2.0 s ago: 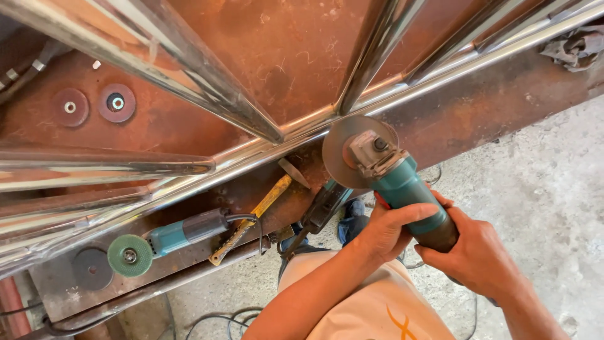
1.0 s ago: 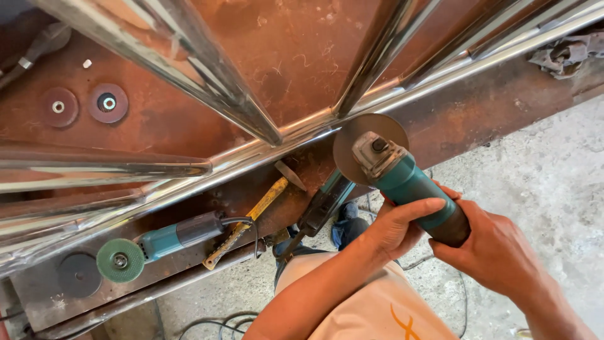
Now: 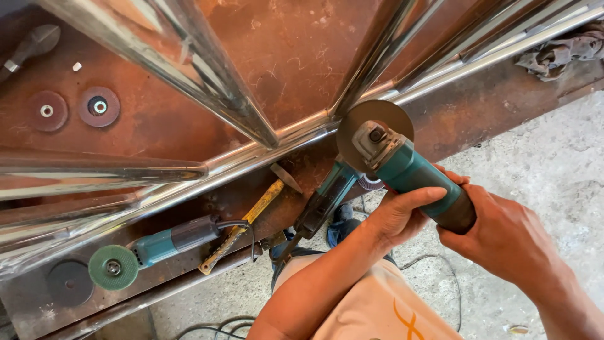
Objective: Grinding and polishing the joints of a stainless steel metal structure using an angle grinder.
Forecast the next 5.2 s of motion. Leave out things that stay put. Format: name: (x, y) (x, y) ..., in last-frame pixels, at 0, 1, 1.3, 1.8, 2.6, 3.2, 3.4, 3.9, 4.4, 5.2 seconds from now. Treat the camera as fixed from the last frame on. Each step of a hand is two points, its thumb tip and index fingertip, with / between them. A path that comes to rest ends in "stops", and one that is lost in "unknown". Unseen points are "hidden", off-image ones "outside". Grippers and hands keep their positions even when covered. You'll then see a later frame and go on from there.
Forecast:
teal angle grinder with dark disc and red switch: (407, 170) (373, 186) (377, 185) (396, 175) (415, 172) (407, 177) (393, 182) (379, 210) (329, 226) (385, 183)
left hand: (438, 195)/(438, 171) (407, 204)/(398, 204) (411, 196)/(399, 201) (438, 186)/(419, 197) (449, 189)/(438, 174) (448, 192)/(438, 190) (442, 194)/(406, 187) (415, 237)/(404, 221) (369, 249)/(353, 234) (436, 207)/(412, 190)
right hand: (450, 235)/(462, 204) (403, 250)/(398, 238) (407, 249)/(400, 239) (432, 236)/(418, 229) (446, 234)/(445, 216) (445, 236)/(439, 220) (409, 233)/(411, 224) (393, 272)/(386, 254) (342, 286)/(359, 255) (388, 249)/(412, 219)

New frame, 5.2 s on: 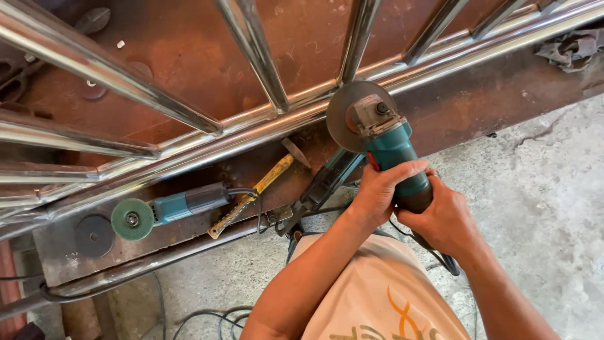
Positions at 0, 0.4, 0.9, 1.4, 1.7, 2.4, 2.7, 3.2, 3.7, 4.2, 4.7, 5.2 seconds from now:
teal angle grinder with dark disc and red switch: (390, 151) (392, 145) (408, 146) (389, 168) (350, 170) (335, 172) (330, 175) (325, 175) (324, 182) (340, 161) (365, 148) (362, 170)
left hand: (434, 166)/(414, 157) (438, 156)/(417, 148) (457, 152)/(441, 147) (421, 186)/(420, 173) (377, 183)/(376, 167) (356, 187)/(360, 174) (348, 191)/(355, 179) (345, 196)/(348, 185) (340, 200)/(346, 186) (360, 177)/(368, 164) (386, 171)/(388, 156) (395, 173)/(374, 164)
right hand: (389, 216)/(414, 192) (395, 210)/(417, 185) (416, 210)/(435, 187) (416, 231)/(421, 197) (385, 225)/(390, 197) (373, 229)/(379, 203) (364, 233)/(371, 203) (350, 239)/(356, 206) (345, 243)/(354, 215) (380, 221)/(380, 176) (404, 211)/(400, 189) (365, 229)/(377, 220)

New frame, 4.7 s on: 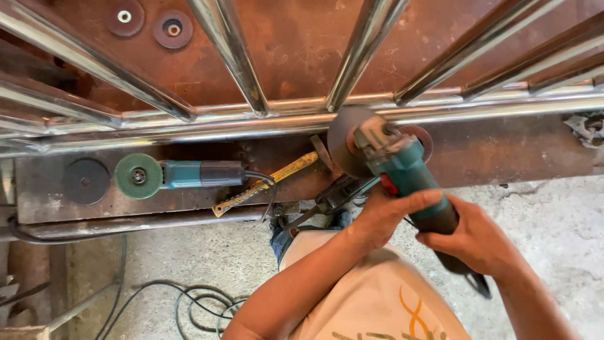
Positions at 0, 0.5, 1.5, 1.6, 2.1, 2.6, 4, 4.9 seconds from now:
teal angle grinder with dark disc and red switch: (403, 172) (388, 191) (379, 185) (377, 184) (368, 186) (391, 185) (375, 199) (352, 194)
left hand: (430, 199)/(427, 185) (427, 202)/(401, 189) (414, 199)/(385, 187) (412, 200)/(384, 188) (403, 199)/(377, 190) (423, 207)/(406, 192) (401, 223)/(392, 207) (379, 217)/(366, 203)
right hand: (425, 240)/(422, 218) (376, 248)/(387, 242) (377, 237)/(377, 237) (377, 237)/(376, 237) (367, 239)/(367, 239) (363, 236)/(381, 236) (347, 245)/(371, 245) (329, 237)/(359, 231)

